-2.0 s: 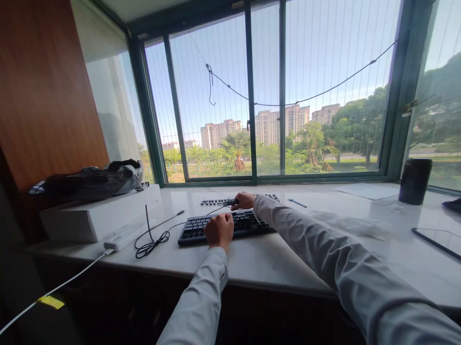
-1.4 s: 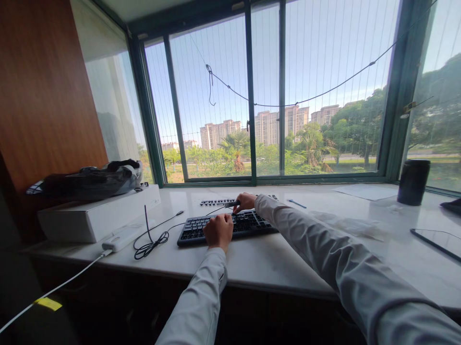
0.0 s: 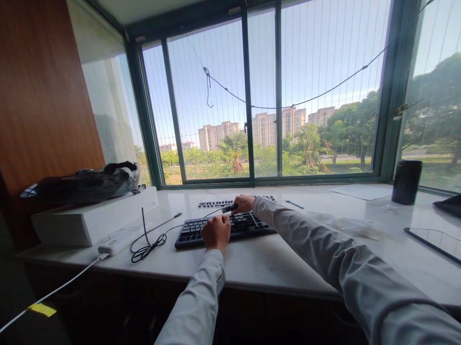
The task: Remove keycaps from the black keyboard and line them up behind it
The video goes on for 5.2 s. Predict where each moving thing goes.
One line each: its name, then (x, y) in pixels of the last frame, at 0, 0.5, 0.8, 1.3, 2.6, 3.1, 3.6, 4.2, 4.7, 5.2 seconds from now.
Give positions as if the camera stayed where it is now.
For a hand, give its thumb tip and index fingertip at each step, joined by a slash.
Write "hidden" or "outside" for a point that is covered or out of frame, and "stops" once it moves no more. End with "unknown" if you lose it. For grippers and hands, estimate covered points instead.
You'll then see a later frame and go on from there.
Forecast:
black-handled keycap puller: (229, 208) (243, 188) (249, 196) (245, 197) hidden (238, 197) (233, 200) (228, 202) (244, 198) (251, 198)
left hand: (224, 216)/(224, 223) (223, 215)/(224, 222) (227, 217)/(227, 223) (229, 217)/(228, 224) (227, 219)/(228, 223) (228, 219)/(227, 223) (227, 220)/(227, 222) (227, 223)/(226, 224) (233, 222)/(230, 222) (234, 221)/(231, 220)
right hand: (232, 215)/(234, 212) (235, 188)/(233, 199) (241, 191)/(241, 203) (236, 191)/(237, 204) unknown

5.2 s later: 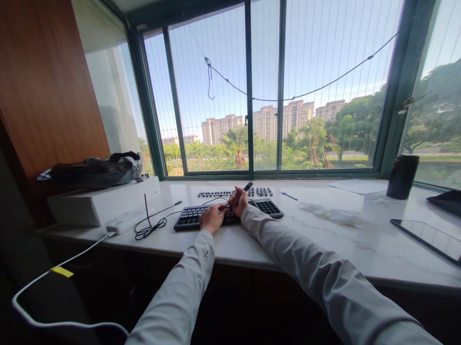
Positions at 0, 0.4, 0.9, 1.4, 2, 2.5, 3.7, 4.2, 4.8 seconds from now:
black-handled keycap puller: (246, 188) (245, 188) (247, 189) (248, 190) (244, 193) (243, 180) (239, 179) (238, 181) (228, 183)
small black keycap: (227, 206) (226, 206) (226, 202) (227, 202) (225, 199) (221, 198) hidden hidden hidden
left hand: (229, 209)/(227, 208) (230, 210)/(227, 206) (228, 207)/(227, 203) (227, 206)/(228, 202) (227, 202)/(227, 200) (224, 199)/(221, 196) (228, 202)/(225, 199) (244, 216)/(241, 218) (244, 218)/(241, 223)
right hand: (235, 187)/(241, 197) (234, 187)/(239, 197) (236, 186)/(239, 196) (241, 185)/(239, 195) (244, 183)/(239, 194) (233, 179)/(236, 189) (231, 187)/(231, 186) (238, 188)/(244, 185) (231, 189)/(234, 184)

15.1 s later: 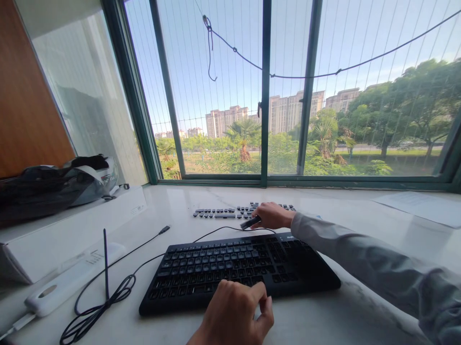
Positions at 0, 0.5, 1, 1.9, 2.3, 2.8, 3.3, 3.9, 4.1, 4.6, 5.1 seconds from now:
black-handled keycap puller: (251, 222) (246, 223) (242, 222) (234, 201) (233, 206) (233, 206) (234, 192) (239, 216) (260, 217) (274, 224) (257, 223)
left hand: (264, 301)/(260, 314) (265, 308)/(263, 315) (265, 307)/(262, 315) (265, 305)/(263, 312) (266, 306)/(263, 310) (267, 304)/(264, 309) (267, 295)/(262, 307) (247, 279)/(244, 282) (243, 273)/(239, 273) (214, 256)/(214, 257) (228, 269)/(231, 259)
right hand: (252, 229)/(256, 224) (249, 229)/(248, 224) (246, 230)/(248, 224) (239, 209)/(239, 205) (238, 212)/(238, 208) (239, 212)/(240, 207) (231, 197)/(238, 202) (232, 221)/(239, 231) (247, 217)/(243, 232) (265, 212)/(256, 228) (242, 218)/(243, 232)

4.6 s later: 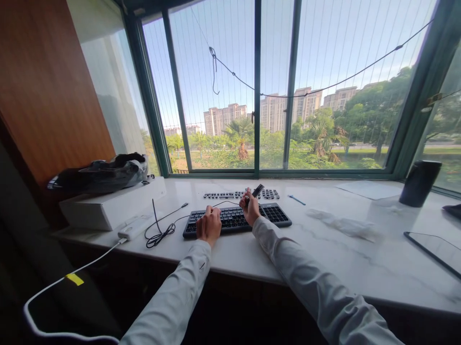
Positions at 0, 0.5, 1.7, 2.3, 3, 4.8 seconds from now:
black-handled keycap puller: (256, 193) (246, 194) (243, 194) (238, 193) (235, 195) (232, 203)
left hand: (221, 210)/(220, 214) (229, 219)/(231, 217) (224, 217)/(228, 217) (224, 218)/(228, 217) (227, 217)/(229, 217) (218, 206)/(221, 206)
right hand: (250, 186)/(246, 197) (237, 190)/(238, 199) (235, 190)/(234, 201) (230, 192)/(231, 203) (224, 197)/(233, 207) (225, 209)/(229, 204)

